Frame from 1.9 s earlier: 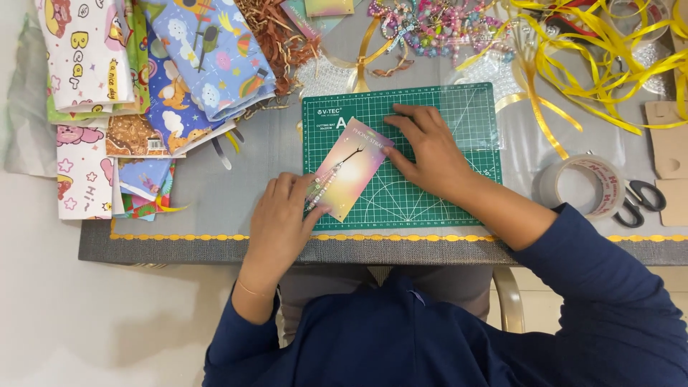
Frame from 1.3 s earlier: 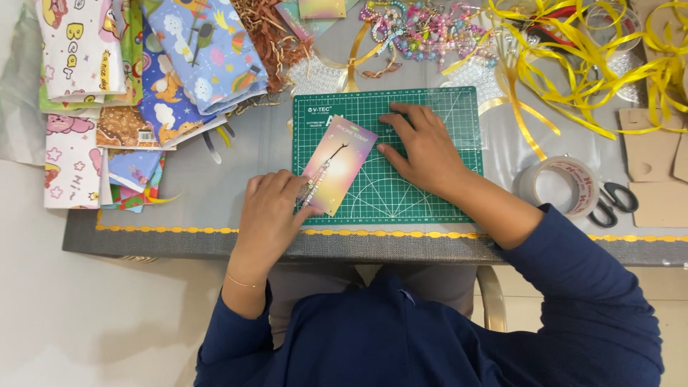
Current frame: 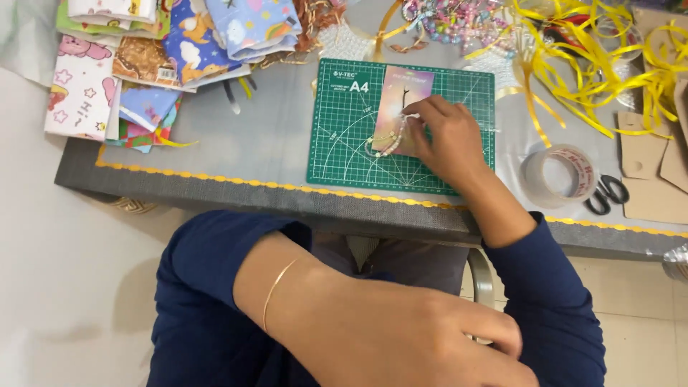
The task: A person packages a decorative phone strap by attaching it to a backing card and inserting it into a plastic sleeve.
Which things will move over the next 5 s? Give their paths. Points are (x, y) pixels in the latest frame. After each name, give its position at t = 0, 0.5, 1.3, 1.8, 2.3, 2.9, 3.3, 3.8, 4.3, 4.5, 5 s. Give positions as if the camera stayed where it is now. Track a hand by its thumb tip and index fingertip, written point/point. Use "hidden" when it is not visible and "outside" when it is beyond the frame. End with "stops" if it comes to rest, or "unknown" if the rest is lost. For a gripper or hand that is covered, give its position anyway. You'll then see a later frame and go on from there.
clear plastic sleeve: (486, 91) (486, 91) (486, 91) (486, 91) (486, 91) (486, 91) (485, 76) (491, 71) (460, 51) (397, 107) (367, 122)
left hand: (498, 288)/(505, 271) (403, 91)/(414, 70) (407, 134)/(396, 78) (403, 129)/(397, 79) (388, 127)/(394, 78) (386, 161)/(395, 84) (388, 139)/(397, 89) (384, 119)/(398, 99) (392, 95)/(388, 43) (400, 106)/(405, 70) (387, 106)/(388, 99)
right hand: (413, 122)/(405, 115) (418, 104)/(419, 77) (406, 88)/(410, 83) (408, 86)/(406, 82) (428, 67)/(467, 15) (416, 84)/(411, 66) (478, 54)/(469, 37) (495, 58)/(524, 29) (475, 50)/(478, 35) (441, 78)/(439, 67) (416, 96)/(414, 89)

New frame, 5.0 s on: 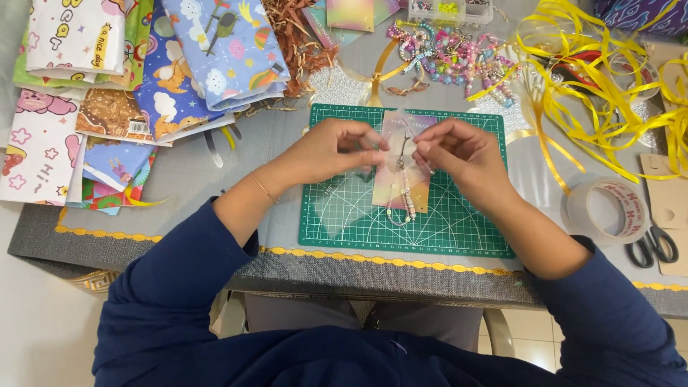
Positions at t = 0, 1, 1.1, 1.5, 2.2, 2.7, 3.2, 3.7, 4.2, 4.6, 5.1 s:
pastel backing card with beaded phone strap: (404, 162) (412, 163) (423, 161) (467, 97) (454, 91) (452, 91) (446, 92) (446, 92) (468, 82) (481, 101) (499, 99)
clear plastic sleeve: (363, 175) (343, 154) (342, 152) (343, 159) (350, 166) (351, 163) (350, 171) stops
left hand: (386, 163)/(387, 152) (349, 122)/(350, 123) (346, 119)/(347, 121) (353, 130)/(352, 135) (361, 134)/(359, 142) (359, 130)/(363, 131) (363, 138)/(363, 135) (364, 145)/(367, 138) (363, 150)/(367, 140) (363, 154)/(369, 148) (362, 153)/(369, 142)
right hand: (418, 147)/(416, 140) (439, 148)/(440, 125) (460, 145)/(455, 139) (507, 99)/(507, 91) (490, 99)/(499, 89) (489, 101)/(496, 91) (486, 103)/(484, 88) (487, 104)/(484, 88) (515, 85)/(527, 78) (516, 76)/(520, 89) (477, 106)/(488, 106)

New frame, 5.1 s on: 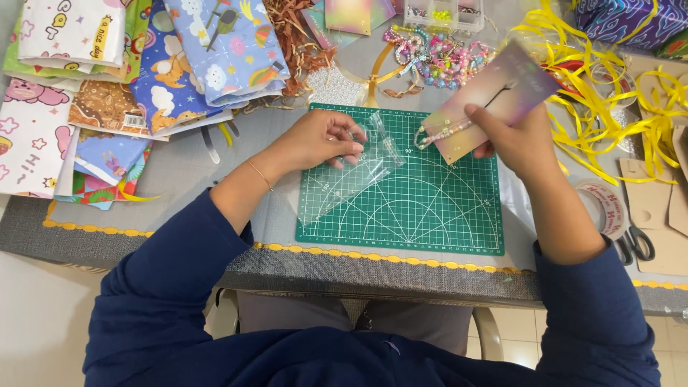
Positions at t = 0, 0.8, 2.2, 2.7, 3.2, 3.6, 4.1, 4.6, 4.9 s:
pastel backing card with beaded phone strap: (490, 102) (481, 106) (449, 123) (444, 126) (454, 135) (459, 132) (465, 113) (452, 113) (451, 113)
clear plastic sleeve: (344, 170) (367, 192) (364, 189) (363, 191) (362, 196) (354, 201) (323, 222) (297, 239) (297, 239)
left hand: (359, 152)/(365, 141) (384, 168)/(391, 155) (382, 140)/(393, 146) (381, 143)/(395, 147) (379, 154)/(430, 186) (393, 201)/(391, 209) (383, 166)/(368, 80) (331, 222)/(350, 160) (325, 226)/(323, 208)
right hand: (469, 109)/(479, 109) (460, 109)/(456, 123) (429, 129)/(433, 145) (427, 137)/(434, 149) (434, 144)/(435, 158) (440, 144)/(443, 157) (449, 115)/(441, 120) (440, 116)/(438, 126) (439, 116)/(437, 127)

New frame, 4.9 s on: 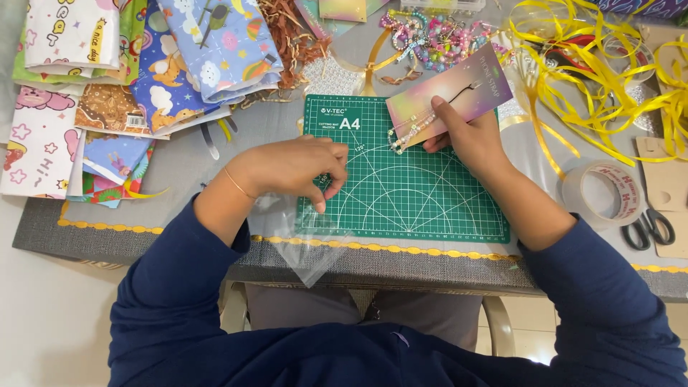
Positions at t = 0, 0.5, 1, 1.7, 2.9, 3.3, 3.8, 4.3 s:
pastel backing card with beaded phone strap: (449, 97) (450, 96) (453, 99) (452, 98) (472, 86) (482, 88) (475, 93) (475, 94)
clear plastic sleeve: (298, 229) (294, 234) (296, 237) (296, 237) (373, 157) (361, 165) stops
left hand: (324, 216)/(321, 199) (317, 224)/(320, 212) outside/(413, 384) outside (399, 145)/(401, 119) (386, 138)/(386, 130) (388, 136)/(381, 138) (387, 140)/(380, 140)
right hand: (437, 100)/(436, 112) (438, 100)/(437, 110) (438, 100)/(439, 109) (437, 103)/(436, 106) (463, 87)/(458, 99) (472, 88)/(462, 101) (465, 93)/(453, 103) (464, 94)/(451, 104)

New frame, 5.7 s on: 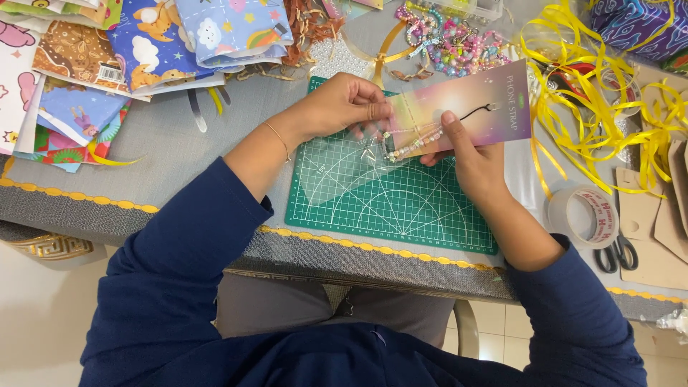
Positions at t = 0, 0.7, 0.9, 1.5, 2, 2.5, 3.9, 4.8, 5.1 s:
pastel backing card with beaded phone strap: (460, 111) (439, 119) (438, 105) (427, 117) (419, 121) (416, 123) (363, 164) (484, 78) (409, 137)
clear plastic sleeve: (358, 158) (355, 158) (358, 154) (373, 172) (378, 165) (374, 166) (365, 162) (485, 78) (404, 137)
left hand: (397, 110)/(393, 118) (395, 114)/(393, 120) (391, 105)/(388, 113) (404, 108)/(412, 77) (396, 130)/(409, 99) (397, 103)/(395, 96) (401, 93)/(397, 93) (382, 49)/(400, 72) (377, 122)/(383, 104)
right hand: (447, 120)/(432, 139) (429, 124)/(416, 147) (469, 101)/(478, 99) (456, 108)/(477, 80) (457, 109)/(468, 79) (462, 107)/(467, 84) (420, 138)/(415, 131) (513, 94)/(512, 101) (388, 173)/(404, 154)

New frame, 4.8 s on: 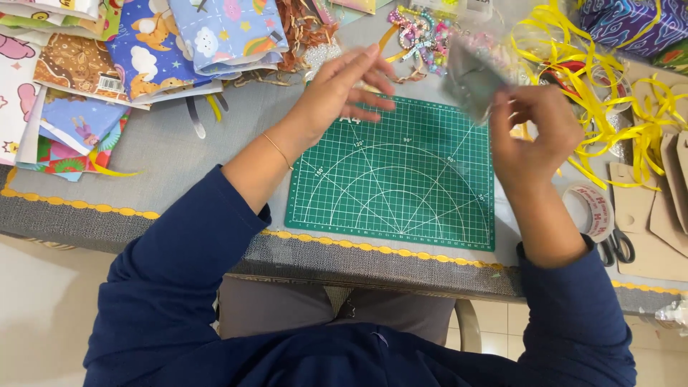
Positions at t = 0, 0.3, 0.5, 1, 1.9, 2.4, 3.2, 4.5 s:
pastel backing card with beaded phone strap: (475, 77) (404, 137) (406, 135) (402, 168) (398, 168) (403, 166) (406, 156) (390, 167)
clear plastic sleeve: (475, 77) (398, 137) (400, 134) (399, 164) (397, 164) (402, 162) (406, 154) (390, 167)
left hand: (374, 52)/(393, 74) (372, 124)/(377, 105) (371, 115)/(387, 90) (370, 120)/(375, 122) (367, 95)/(381, 81) (386, 125)/(396, 72) (383, 111)/(385, 99) (381, 101)/(385, 110)
right hand: (504, 92)/(503, 99) (384, 173)/(400, 154) (429, 131)/(429, 101) (418, 173)/(415, 181) (372, 145)/(376, 117) (414, 118)/(420, 85) (431, 100)/(425, 94) (431, 127)/(420, 128)

